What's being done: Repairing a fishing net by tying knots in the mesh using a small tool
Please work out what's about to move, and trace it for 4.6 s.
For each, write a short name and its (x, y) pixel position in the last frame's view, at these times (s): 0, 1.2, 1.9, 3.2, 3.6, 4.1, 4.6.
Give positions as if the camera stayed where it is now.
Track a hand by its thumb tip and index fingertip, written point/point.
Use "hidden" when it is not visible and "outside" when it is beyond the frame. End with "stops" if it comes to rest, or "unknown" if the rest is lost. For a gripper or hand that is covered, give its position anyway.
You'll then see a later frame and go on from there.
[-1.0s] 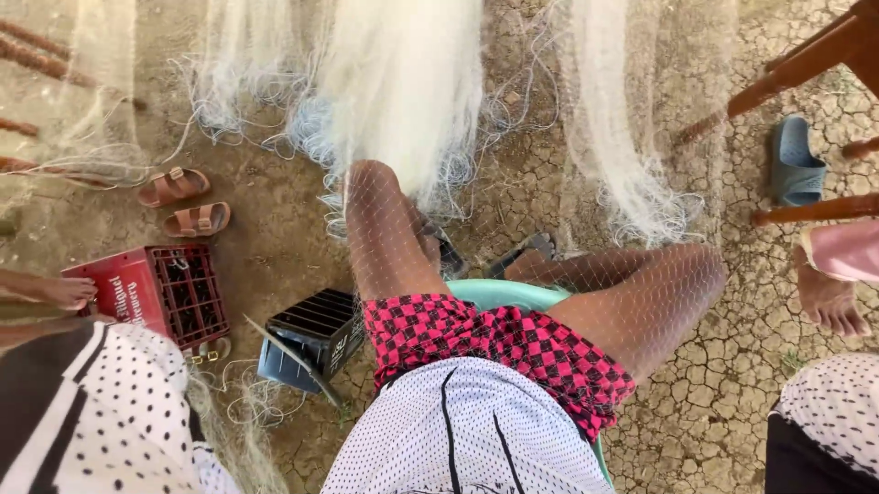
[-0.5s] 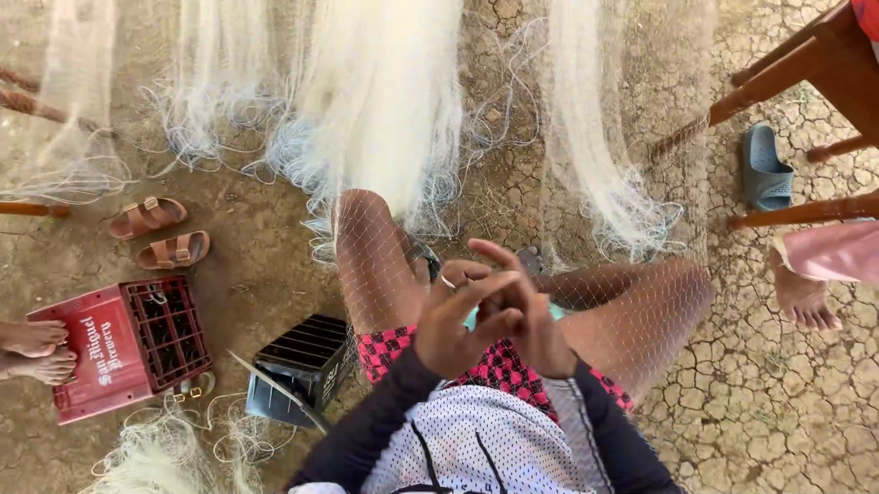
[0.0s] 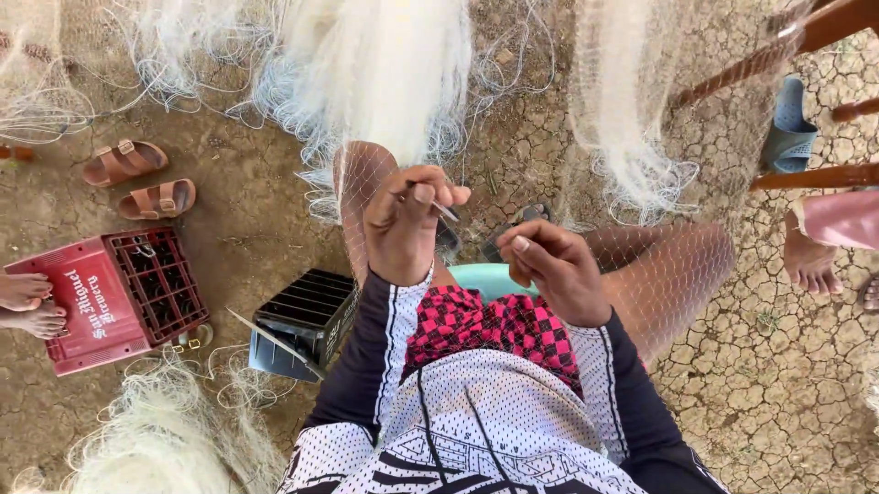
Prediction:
large dark-bladed knife: (279, 344) (256, 326) (258, 338) (230, 299) (302, 228) (579, 139) (603, 144)
fine white fishing net: (618, 192) (644, 179) (659, 196) (669, 195) (667, 190) (669, 187) (677, 193)
left hand: (424, 191)/(439, 171) (293, 305)/(264, 310) (274, 335)/(251, 340) (238, 302)/(227, 295) (297, 231)/(275, 202) (525, 175)/(553, 127) (549, 178)/(569, 129)
right hand: (516, 244)/(501, 236) (544, 148)/(536, 133) (578, 144)/(568, 88) (623, 158)/(598, 134) (601, 169)/(587, 124) (574, 189)/(566, 170) (565, 195)/(557, 176)

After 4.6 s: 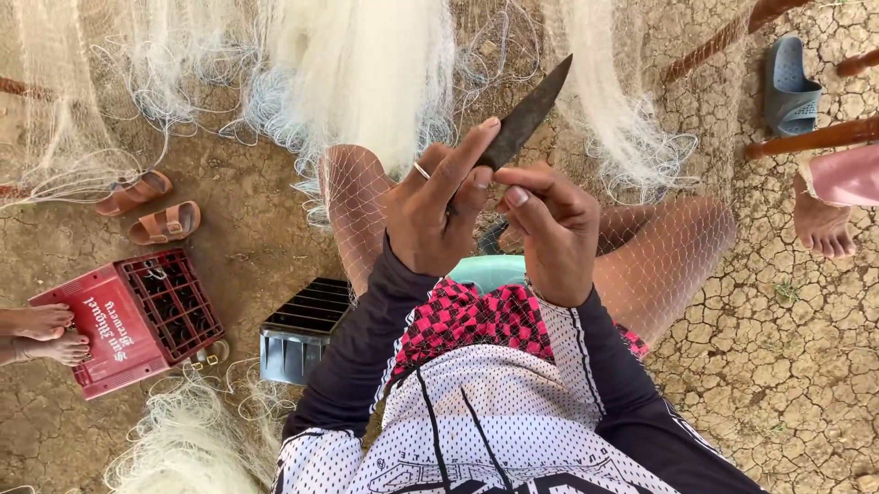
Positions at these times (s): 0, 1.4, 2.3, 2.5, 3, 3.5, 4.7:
large dark-bladed knife: (505, 140) (222, 326) (281, 359) (286, 366) (279, 336) stops
small netting needle: hidden hidden hidden hidden (442, 252) hidden (450, 218)
fine white fishing net: (618, 178) (622, 183) (629, 178) (631, 174) (621, 175) (600, 160) (601, 152)
left hand: (484, 176)/(493, 128) (223, 317)/(215, 319) (234, 339)/(233, 337) (216, 320)/(211, 311) (405, 246)/(436, 206) (501, 229)/(513, 211) (465, 210)/(469, 208)
right hand: (512, 190)/(503, 173) (541, 169)/(534, 135) (560, 139)/(540, 110) (538, 151)/(538, 119) (466, 268)/(447, 265) (518, 233)/(513, 240) (497, 138)/(491, 124)

